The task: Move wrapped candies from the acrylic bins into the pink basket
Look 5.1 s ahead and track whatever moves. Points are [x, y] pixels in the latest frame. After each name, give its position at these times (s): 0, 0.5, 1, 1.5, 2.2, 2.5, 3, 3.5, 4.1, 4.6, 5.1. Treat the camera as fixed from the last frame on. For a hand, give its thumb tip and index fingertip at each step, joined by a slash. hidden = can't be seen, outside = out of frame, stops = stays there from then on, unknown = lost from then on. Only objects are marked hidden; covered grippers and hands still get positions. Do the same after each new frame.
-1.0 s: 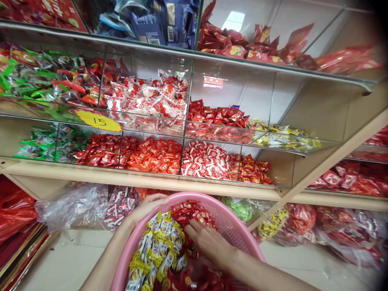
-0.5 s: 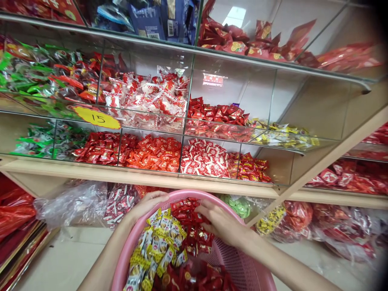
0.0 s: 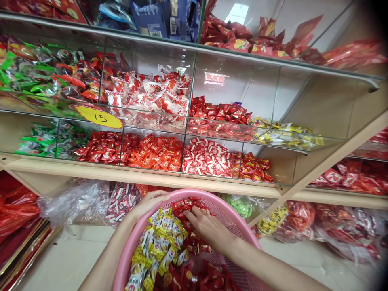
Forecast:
pink plastic basket: [193, 253] [194, 254] [194, 254] [195, 254] [195, 253] [195, 253] [194, 253] [192, 246] [193, 244] [192, 244] [193, 241]
right hand: [202, 225]/[185, 215] [204, 208]/[207, 211] [201, 215]/[201, 211] [194, 225]/[193, 216] [212, 215]/[203, 206] [198, 215]/[177, 204] [192, 221]/[185, 200] [199, 197]/[192, 181] [192, 119]/[200, 115] unknown

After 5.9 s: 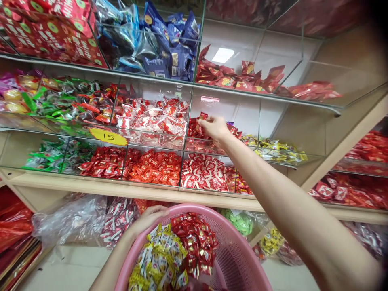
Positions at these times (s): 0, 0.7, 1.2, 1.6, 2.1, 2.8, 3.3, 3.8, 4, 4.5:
pink plastic basket: [192, 267] [192, 270] [190, 270] [190, 271] [189, 268] [189, 268] [190, 258] [191, 249] stops
handful of red wrapped candies: [203, 120] [199, 217] [194, 222] [192, 219] hidden hidden hidden hidden hidden hidden
right hand: [198, 120]/[200, 123] [199, 219]/[196, 217] [193, 229]/[193, 225] [190, 218]/[193, 219] [179, 220]/[183, 215] [196, 213]/[196, 215] [207, 184]/[200, 184] [188, 132]/[190, 127] [185, 138]/[187, 131] [190, 134]/[191, 127]

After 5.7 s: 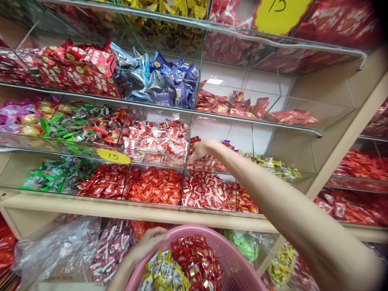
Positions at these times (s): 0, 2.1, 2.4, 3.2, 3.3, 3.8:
right hand: [187, 167]/[193, 165] [188, 167]/[193, 164] [188, 168]/[195, 164] [194, 161]/[199, 160] [198, 155]/[202, 155] [198, 157]/[203, 149]

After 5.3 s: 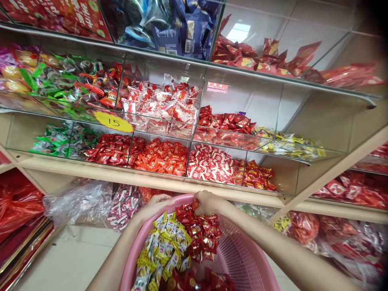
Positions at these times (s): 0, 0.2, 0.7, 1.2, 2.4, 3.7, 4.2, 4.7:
handful of red wrapped candies: [197, 204] [197, 203] [195, 203] [195, 202] [190, 200] [186, 195] [188, 196] [187, 211]
right hand: [197, 216]/[196, 204] [197, 216]/[195, 200] [191, 216]/[193, 201] [192, 213]/[196, 203] [188, 200]/[193, 201] [184, 190]/[183, 192] [187, 187]/[184, 190] [188, 216]/[186, 209]

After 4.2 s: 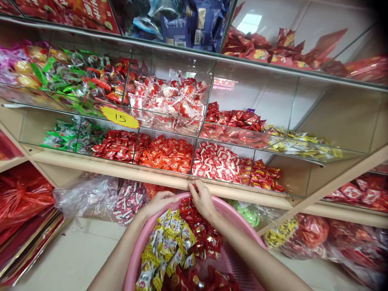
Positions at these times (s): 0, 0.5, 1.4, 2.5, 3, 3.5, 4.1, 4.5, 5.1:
handful of red wrapped candies: [192, 193] [191, 209] [186, 208] hidden hidden hidden hidden hidden hidden
right hand: [192, 184]/[189, 187] [192, 213]/[191, 206] [189, 222]/[189, 217] [206, 207]/[198, 192] [191, 215]/[190, 218] [191, 217]/[187, 211] [192, 214]/[190, 213] [191, 214]/[192, 214] [197, 248]/[195, 251]

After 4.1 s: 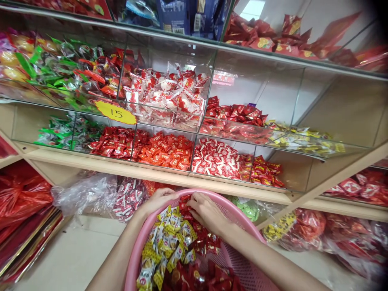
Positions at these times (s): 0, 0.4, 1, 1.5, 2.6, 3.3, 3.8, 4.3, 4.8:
pink plastic basket: [203, 254] [203, 254] [204, 256] [199, 247] [202, 222] [203, 219] [203, 217] stops
handful of red wrapped candies: hidden hidden hidden hidden hidden [207, 107] [207, 106] [217, 94] [237, 94]
right hand: [192, 210]/[190, 210] [191, 211]/[192, 211] [197, 244]/[196, 247] [205, 235]/[207, 240] [208, 127]/[205, 116] [205, 119]/[206, 116] [205, 119]/[204, 116] [210, 93]/[212, 92] [239, 88]/[237, 89]

